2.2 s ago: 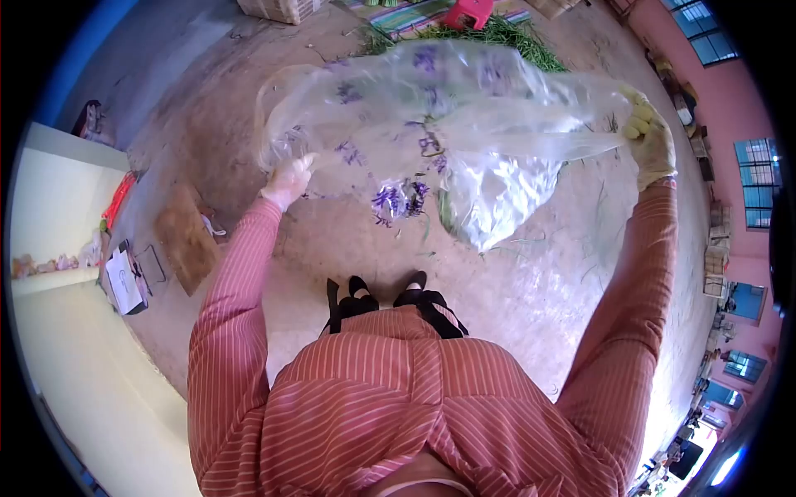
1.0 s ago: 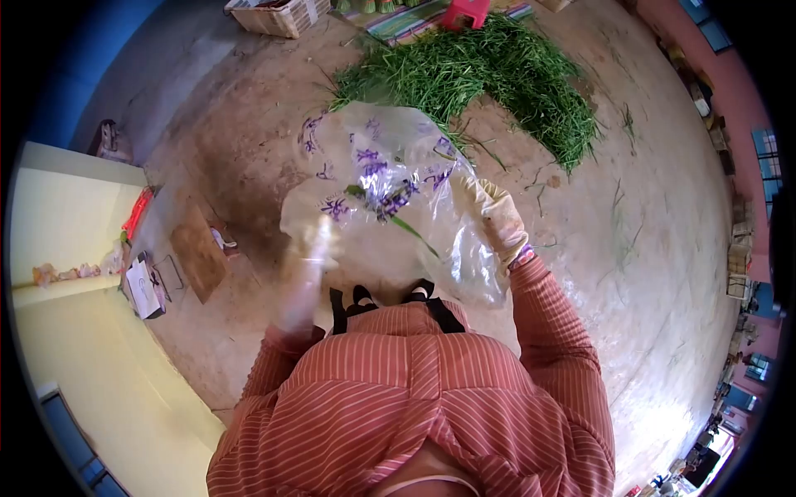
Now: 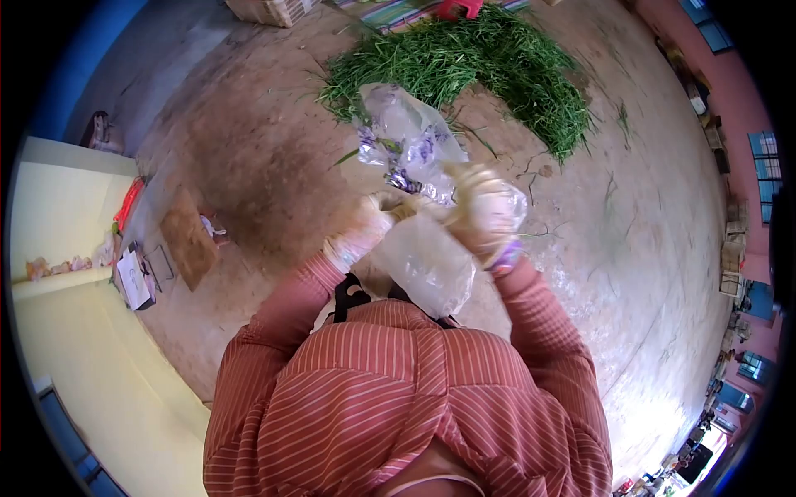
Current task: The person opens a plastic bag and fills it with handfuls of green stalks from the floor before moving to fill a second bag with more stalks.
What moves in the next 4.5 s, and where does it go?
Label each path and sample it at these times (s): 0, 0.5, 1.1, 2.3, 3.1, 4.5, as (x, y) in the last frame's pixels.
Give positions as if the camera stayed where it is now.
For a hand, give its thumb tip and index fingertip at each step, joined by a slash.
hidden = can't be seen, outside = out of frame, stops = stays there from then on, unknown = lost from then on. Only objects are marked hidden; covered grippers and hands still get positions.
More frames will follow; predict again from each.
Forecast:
clear plastic bag with purple print: (420, 205) (416, 184) (423, 195) (397, 206) (407, 213) (416, 200)
left hand: (414, 212)/(415, 204) (376, 202)/(379, 206) (303, 199)/(280, 186) (374, 254)/(381, 239) (361, 252)/(366, 233) (368, 267)/(371, 255)
right hand: (432, 188)/(453, 174) (508, 145)/(500, 153) (587, 131)/(581, 133) (433, 226)/(440, 225) (491, 223)/(487, 219) (498, 222)/(494, 215)

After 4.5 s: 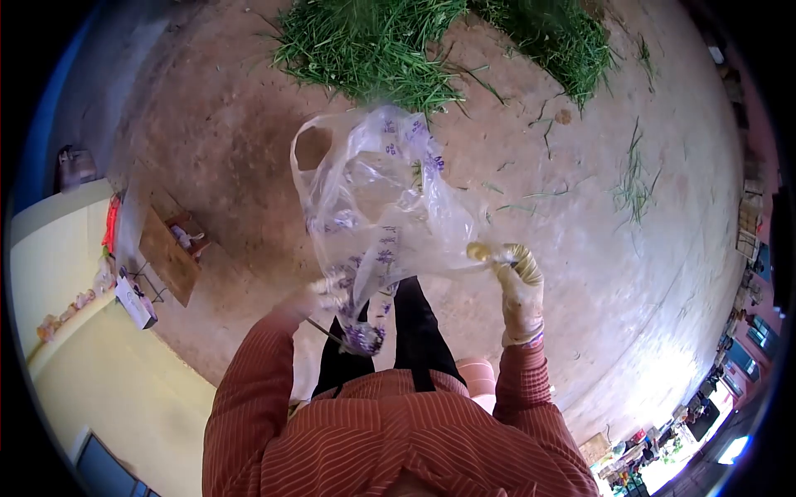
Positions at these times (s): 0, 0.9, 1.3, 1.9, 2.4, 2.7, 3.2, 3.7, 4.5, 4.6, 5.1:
clear plastic bag with purple print: (379, 211) (514, 261) (470, 180) (520, 69) (496, 30) (364, 54) (290, 73) (399, 89) (388, 94) (384, 92) (394, 91)
left hand: (335, 295)/(339, 273) (457, 215)/(453, 203) (409, 90)/(410, 82) (394, 117)/(381, 116) (340, 5)/(347, 8) (202, 104)/(205, 105) (188, 103)/(191, 109) (322, 99)/(321, 112) (378, 89)/(352, 97) (407, 87)/(395, 106) (415, 132)/(397, 133)
right hand: (500, 263)/(494, 253) (659, 352)/(655, 365) (626, 261)/(617, 252) (742, 151)/(706, 120) (664, 120)/(646, 114) (513, 79)/(499, 88) (451, 69)/(443, 89) (504, 66)/(505, 68) (403, 80)/(379, 66) (399, 79)/(377, 68) (401, 48)/(384, 56)

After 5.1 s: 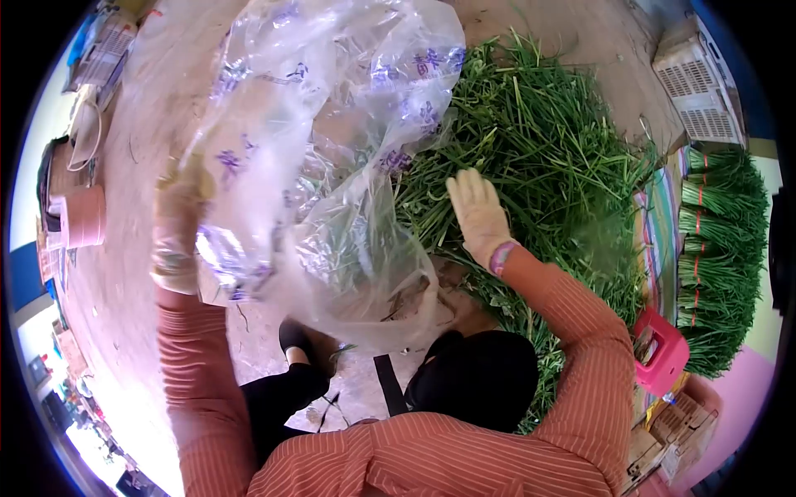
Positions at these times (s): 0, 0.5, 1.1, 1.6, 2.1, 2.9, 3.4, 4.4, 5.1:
clear plastic bag with purple print: (330, 162) (300, 170) (296, 186) (235, 192) (321, 163) (337, 172) (272, 172) (279, 146) (310, 143)
handful of green stalks: hidden (456, 154) (552, 212) (359, 192) (337, 175) (337, 175) hidden hidden hidden
handful of green stalks: hidden hidden hidden hidden (458, 239) (512, 235) (356, 282) (278, 195) (333, 187)
left hand: (200, 177)/(205, 139) (148, 140)/(168, 123) (197, 159)/(222, 143) (237, 236)/(278, 216) (226, 182)/(252, 169) (240, 188)/(268, 166) (238, 195)/(263, 217) (164, 192)/(188, 173) (203, 188)/(205, 168)
right hand: (453, 215)/(445, 177) (446, 178)/(442, 174) (611, 282)/(632, 249) (295, 179)/(312, 174) (430, 313)/(437, 255) (514, 262)/(523, 232) (404, 350)/(397, 284) (315, 234)/(300, 196) (570, 224)/(615, 201)

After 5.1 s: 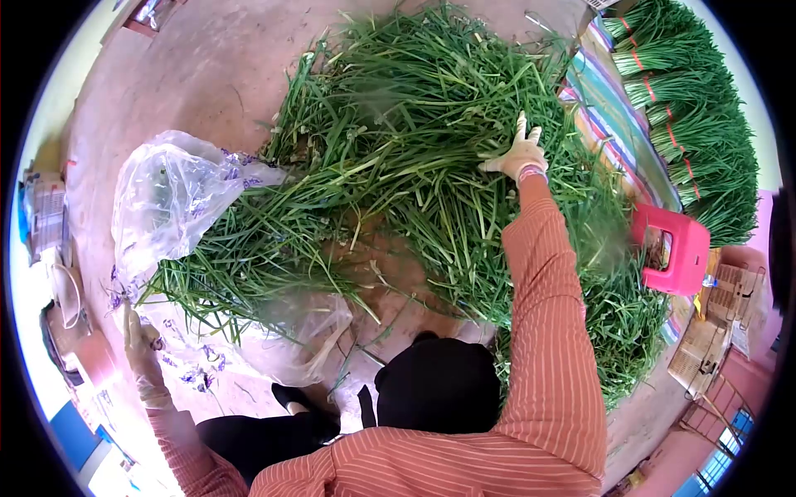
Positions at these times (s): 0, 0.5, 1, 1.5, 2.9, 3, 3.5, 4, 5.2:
clear plastic bag with purple print: (193, 236) (198, 233) (168, 243) (161, 235) (190, 219) (187, 221) (174, 232) (169, 239) (172, 224)
handful of green stalks: (485, 143) (446, 200) (239, 359) (156, 208) hidden hidden hidden hidden hidden
handful of green stalks: hidden hidden hidden hidden (500, 250) (505, 264) (198, 363) (163, 296) hidden
left hand: (133, 316)/(131, 299) (121, 318)/(123, 299) (116, 354)/(122, 334) (141, 379)/(145, 367) (134, 312)/(136, 298) (132, 313)/(133, 297) (115, 351)/(111, 327) (128, 357)/(134, 343) (365, 193)/(315, 156)
right hand: (486, 167)/(528, 113) (491, 240)/(503, 198) (288, 378)/(266, 350) (121, 249)/(130, 224) (530, 285)/(542, 255) (545, 313)/(560, 277) (229, 399)/(228, 361) (141, 316)/(141, 279) (471, 197)/(505, 190)

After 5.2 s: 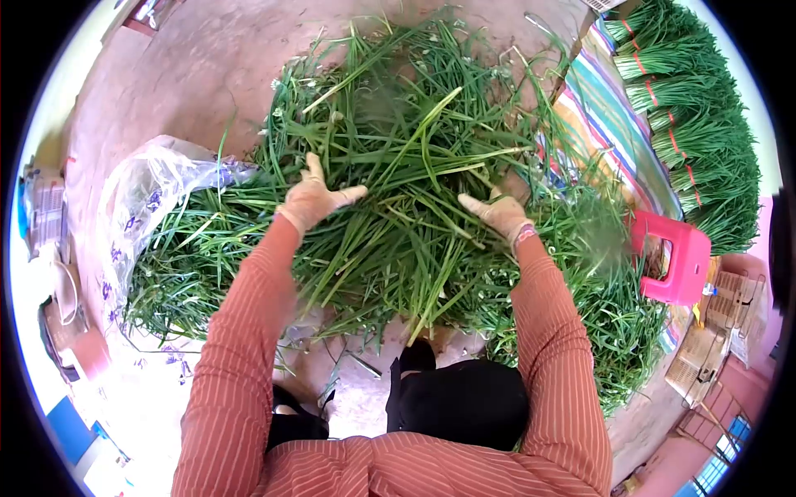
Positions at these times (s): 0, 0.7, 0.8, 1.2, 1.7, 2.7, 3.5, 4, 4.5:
clear plastic bag with purple print: (162, 217) (162, 217) (162, 217) (162, 217) (130, 275) (111, 292) (125, 294) (157, 261) (137, 266)
large bunch of green stalks: (404, 199) (360, 213) (347, 220) (324, 234) (85, 239) (198, 271) (162, 323) (206, 271) (158, 292)
left hand: (353, 197)/(303, 158) (383, 293)/(346, 235) (367, 313)/(343, 246) (124, 266)/(68, 250) (51, 248)/(59, 236) (103, 373)/(99, 353) (126, 370)/(97, 342) (165, 365)/(155, 347) (147, 365)/(157, 354)
right hand: (462, 202)/(499, 195) (373, 239)/(366, 232) (369, 248)/(362, 235) (388, 263)/(386, 241) (128, 347)/(111, 322) (152, 267)/(166, 238) (150, 335)/(142, 320) (250, 323)/(253, 272) (197, 311)/(203, 287)

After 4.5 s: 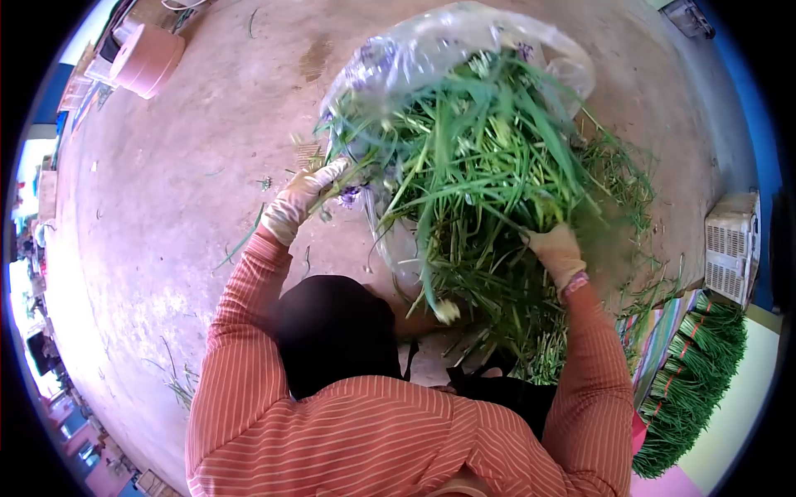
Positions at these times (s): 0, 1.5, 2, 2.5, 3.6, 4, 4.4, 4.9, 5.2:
clear plastic bag with purple print: (442, 93) (423, 96) (418, 98) (422, 87) (497, 96) stops
large bunch of green stalks: (479, 155) (453, 145) (440, 125) (436, 127) (457, 166) stops
handful of green stalks: hidden hidden hidden hidden (565, 371) (587, 354) (541, 310) (518, 296) (544, 334)
left hand: (341, 162)/(351, 166) (307, 233)/(295, 217) (378, 188)/(379, 183) (354, 200)/(363, 197) (482, 331)/(466, 329) (485, 309)/(477, 304) (534, 309)/(523, 320) (516, 308)/(498, 284) (537, 342)/(540, 322)
right hand: (522, 228)/(536, 220) (467, 239)/(448, 192) (407, 144)/(395, 137) (413, 128)/(416, 116) (543, 385)/(574, 368) (582, 364)/(588, 365) (534, 343)/(533, 330) (567, 376)/(576, 386) (552, 350)/(548, 341)

